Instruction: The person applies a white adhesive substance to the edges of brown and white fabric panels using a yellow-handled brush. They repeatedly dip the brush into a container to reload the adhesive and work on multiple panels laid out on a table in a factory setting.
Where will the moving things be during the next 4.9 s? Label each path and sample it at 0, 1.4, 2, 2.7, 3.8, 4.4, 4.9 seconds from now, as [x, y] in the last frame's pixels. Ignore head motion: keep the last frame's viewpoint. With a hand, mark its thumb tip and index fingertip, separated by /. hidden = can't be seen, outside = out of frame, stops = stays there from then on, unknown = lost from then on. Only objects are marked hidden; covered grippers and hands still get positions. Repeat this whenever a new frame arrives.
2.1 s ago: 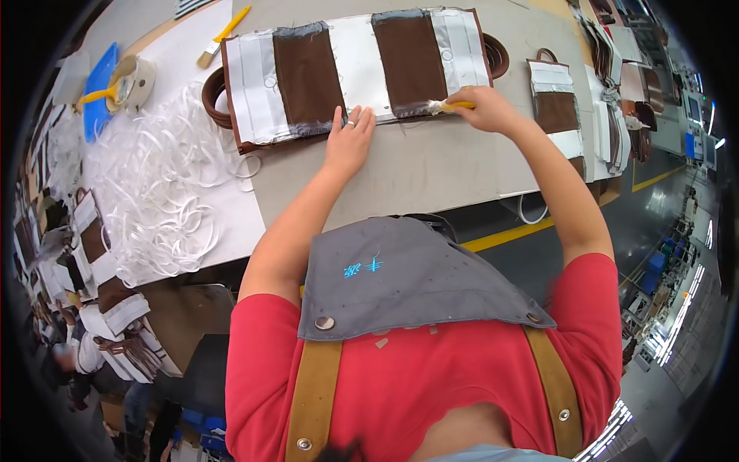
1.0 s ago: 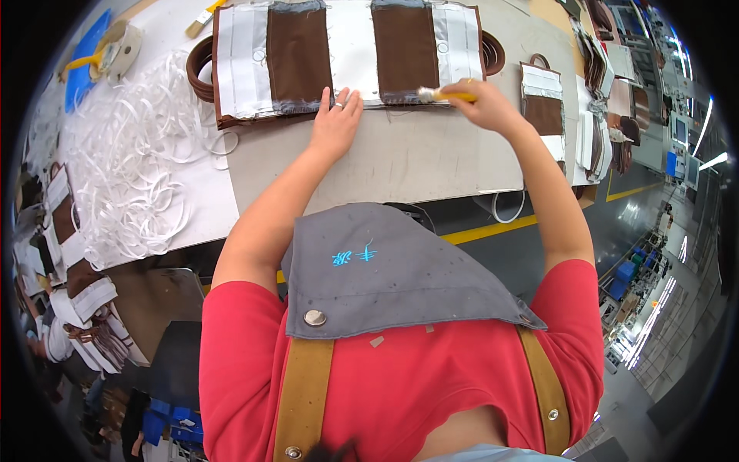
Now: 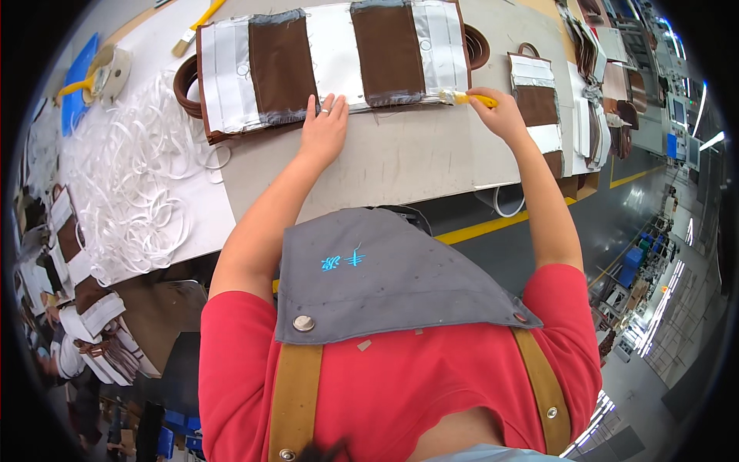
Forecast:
yellow-handled glue brush: [466, 99] [486, 94] [483, 89] [508, 93] [480, 110] [464, 99] [435, 89]
left hand: [336, 122]/[342, 102] [442, 100]/[436, 98] [445, 101]/[441, 96] [437, 108]/[440, 104] [335, 185]/[328, 188] [338, 180]/[323, 194] [329, 178]/[325, 181]
right hand: [473, 99]/[471, 95] [457, 93]/[469, 88] [454, 90]/[464, 85] [487, 92]/[491, 85] [480, 109]/[481, 105] [462, 97]/[462, 93] [445, 88]/[441, 85]

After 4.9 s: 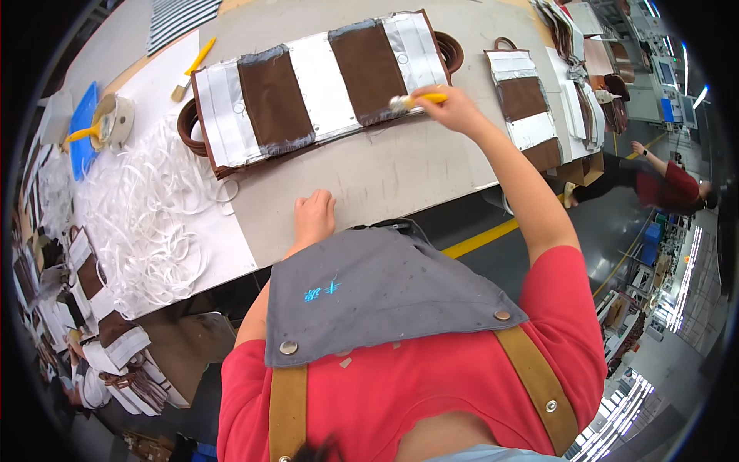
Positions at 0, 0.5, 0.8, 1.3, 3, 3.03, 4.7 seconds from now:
yellow-handled glue brush: [418, 100] [414, 105] [442, 85] [411, 96] [340, 124] [343, 117] [461, 56]
left hand: [333, 199]/[329, 203] [330, 202]/[328, 204] [329, 203]/[321, 215] [336, 204]/[323, 220] [260, 180]/[257, 180] [259, 181]/[256, 182] [196, 132]/[178, 126]
right hand: [427, 97]/[423, 96] [411, 106]/[411, 101] [436, 82]/[436, 83] [413, 96]/[410, 93] [333, 125]/[335, 124] [331, 122]/[334, 121] [448, 59]/[455, 44]

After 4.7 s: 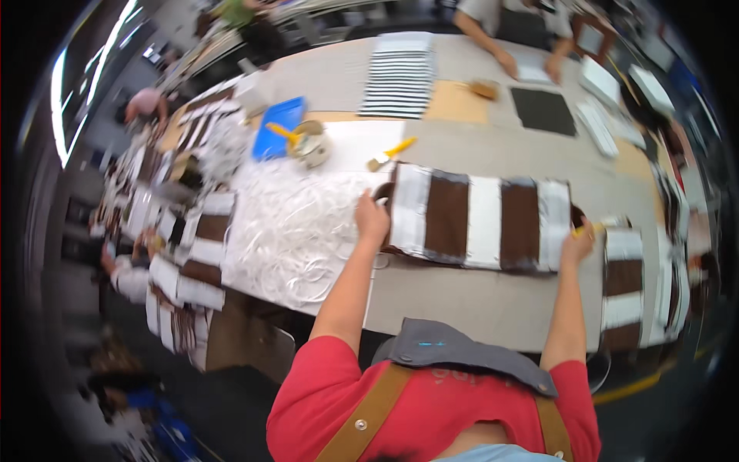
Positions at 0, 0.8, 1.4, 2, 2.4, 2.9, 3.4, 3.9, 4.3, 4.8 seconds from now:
yellow-handled glue brush: [587, 230] [592, 221] [597, 227] [590, 218] [592, 222] [607, 228] [629, 368] [596, 424] [576, 450] [645, 333]
brown and white fabric panel: [484, 221] [485, 211] [483, 211] [338, 142] [285, 129] [150, 60] [486, 3] [688, 191] [670, 279] [664, 275]
left hand: [380, 205]/[369, 191] [556, 207]/[556, 217] [534, 204]/[536, 214] [183, 16]/[203, 17] [115, 52]/[124, 52] [148, 19]/[158, 21] unknown
right hand: [576, 231]/[584, 218] [570, 221]/[577, 213] [580, 231]/[584, 223] [576, 225]/[580, 216] [580, 232]/[583, 220] [593, 229]/[598, 225] [623, 355]/[629, 355] [598, 408]/[602, 407] [579, 435]/[584, 435] [645, 340]/[652, 329]

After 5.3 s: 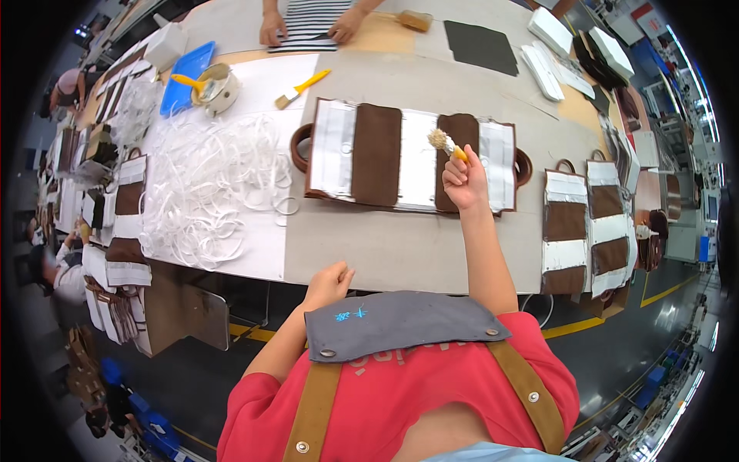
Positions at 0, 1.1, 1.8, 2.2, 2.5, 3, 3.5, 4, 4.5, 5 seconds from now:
yellow-handled glue brush: [450, 148] [258, 69] [213, 90] stops
clean yellow-handled brush: [301, 89] [301, 89] [301, 89] [311, 89] [276, 68] [311, 211] [318, 273] hidden hidden hidden
gray table cover sheet: [416, 231] [416, 231] [416, 231] [416, 231] [416, 231] [416, 231] [429, 229] [401, 232] [351, 233] [351, 233]
left hand: [351, 271]/[338, 278] [296, 257]/[294, 255] [305, 259]/[299, 264] [303, 258]/[296, 263] [299, 254]/[295, 251] [307, 266]/[303, 258] [305, 240]/[307, 247] [292, 259]/[291, 259] [272, 277]/[274, 277] [253, 277]/[255, 277]
right hand: [470, 144]/[462, 154] [270, 55]/[268, 60] [259, 63]/[257, 58] [331, 80]/[326, 76] [307, 68]/[307, 62] [323, 214]/[326, 228] [311, 273]/[310, 268] [311, 286]/[309, 280] [306, 274]/[309, 268] [307, 252]/[303, 233]

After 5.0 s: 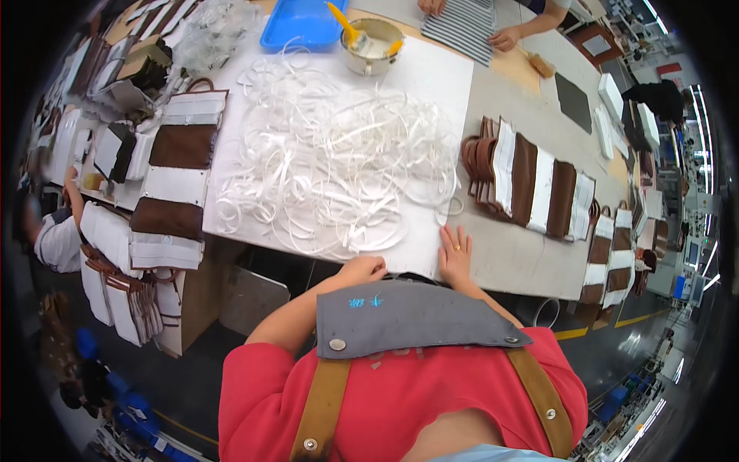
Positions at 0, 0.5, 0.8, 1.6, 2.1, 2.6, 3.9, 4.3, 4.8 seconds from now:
yellow-handled glue brush: [391, 50] [391, 50] [389, 29] [425, 45] [432, 57] [422, 58] [497, 88] [583, 183] [588, 191]
left hand: [386, 271]/[381, 271] [388, 275]/[378, 280] [389, 275]/[380, 280] [383, 271]/[375, 273] [386, 268]/[378, 275] [384, 269]/[380, 269] [381, 283]/[375, 283] [432, 279]/[430, 276] [503, 259]/[494, 262]
right hand: [443, 250]/[444, 233] [407, 67]/[408, 54] [388, 32]/[390, 31] [434, 40]/[429, 42] [447, 57]/[440, 55] [435, 65]/[432, 61] [522, 101]/[515, 106] [586, 184]/[581, 191] [591, 189]/[583, 186]

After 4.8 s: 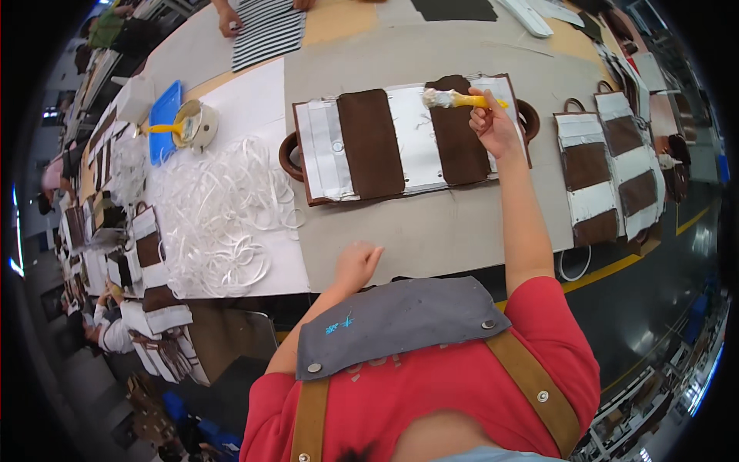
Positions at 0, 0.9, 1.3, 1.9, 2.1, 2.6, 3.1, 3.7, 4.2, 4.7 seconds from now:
yellow-handled glue brush: [464, 100] [356, 78] [370, 79] [393, 81] [399, 82] [362, 89] [352, 84] [331, 97] [327, 92] [349, 89]
left hand: [379, 249]/[371, 256] [314, 110]/[310, 107] [307, 110]/[308, 113] [307, 113]/[305, 112] [306, 110]/[301, 111] [306, 108]/[307, 113] [307, 105]/[311, 109] [306, 103]/[312, 108] [304, 104]/[311, 107] [299, 106]/[305, 104]
right hand: [485, 91]/[470, 95] [354, 74]/[353, 75] [373, 75]/[369, 75] [399, 76]/[394, 75] [406, 76]/[400, 75] [369, 83]/[363, 84] [348, 85]/[348, 83] [335, 99]/[334, 95] [326, 94]/[326, 90] [349, 89]/[347, 86]

